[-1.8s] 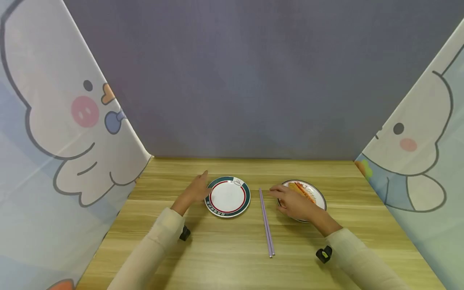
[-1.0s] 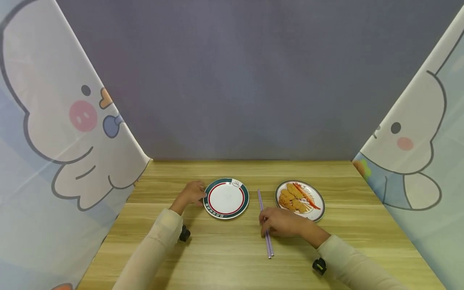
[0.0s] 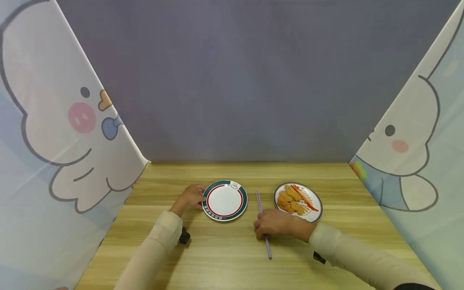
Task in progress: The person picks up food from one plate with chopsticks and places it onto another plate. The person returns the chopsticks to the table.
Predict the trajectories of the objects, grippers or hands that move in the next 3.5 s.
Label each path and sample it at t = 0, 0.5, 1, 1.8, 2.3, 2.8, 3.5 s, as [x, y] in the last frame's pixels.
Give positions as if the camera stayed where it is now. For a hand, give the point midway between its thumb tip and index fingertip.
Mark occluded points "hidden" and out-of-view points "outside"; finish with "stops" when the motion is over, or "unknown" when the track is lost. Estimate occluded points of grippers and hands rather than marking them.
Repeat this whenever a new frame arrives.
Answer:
pair of purple chopsticks: [264, 226] [265, 227] [261, 220] [264, 198] stops
right hand: [265, 243] [264, 245] [259, 234] [265, 199] [264, 196] [265, 198] [264, 201]

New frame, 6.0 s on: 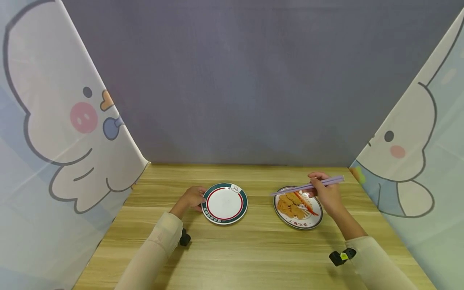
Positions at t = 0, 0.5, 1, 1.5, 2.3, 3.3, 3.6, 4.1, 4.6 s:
pair of purple chopsticks: [309, 187] [318, 193] [321, 196] [325, 199] [324, 204] [325, 208] [327, 207] [326, 206] [319, 204]
right hand: [313, 179] [321, 185] [326, 187] [328, 190] [325, 196] [333, 201] [335, 201] [337, 200] [329, 197]

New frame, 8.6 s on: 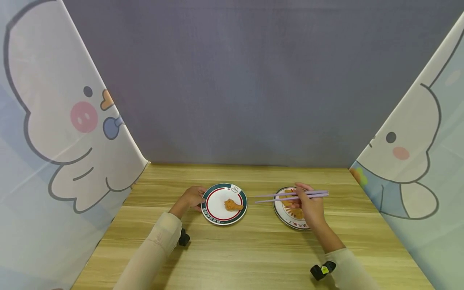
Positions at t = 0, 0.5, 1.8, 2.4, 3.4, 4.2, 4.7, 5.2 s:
pair of purple chopsticks: [292, 197] [304, 198] [328, 206] [336, 210] [341, 215] stops
right hand: [298, 188] [311, 190] [336, 199] [342, 203] [346, 210] [345, 209] [341, 210] [347, 209]

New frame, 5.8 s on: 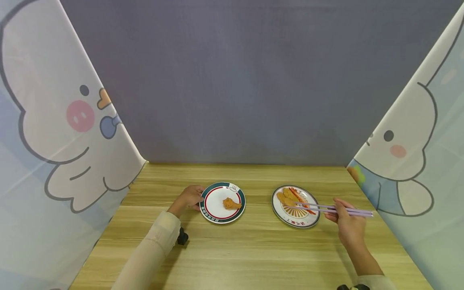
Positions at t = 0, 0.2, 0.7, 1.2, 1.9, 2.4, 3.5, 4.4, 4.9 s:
pair of purple chopsticks: [334, 209] [331, 208] [321, 205] [310, 201] [295, 197] [285, 195] [267, 196] stops
fried chicken piece: [289, 202] [286, 201] [280, 198] [270, 198] [258, 197] [249, 193] [237, 195] stops
right hand: [340, 202] [336, 201] [327, 198] [317, 194] [303, 190] [291, 186] [274, 189] [267, 191] [268, 193]

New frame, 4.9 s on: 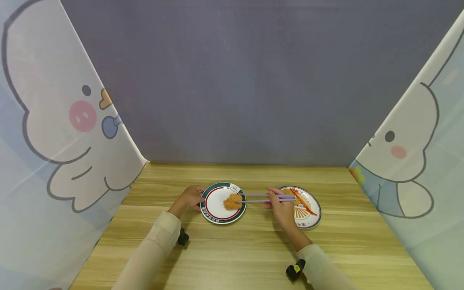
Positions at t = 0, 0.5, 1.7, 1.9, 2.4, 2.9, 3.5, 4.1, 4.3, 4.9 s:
pair of purple chopsticks: [265, 198] [271, 196] [293, 193] [297, 194] [306, 196] [317, 200] [324, 203] [328, 203] [329, 203] [323, 204]
right hand: [269, 193] [274, 190] [298, 187] [303, 187] [313, 189] [323, 192] [331, 195] [334, 195] [333, 196] [328, 198]

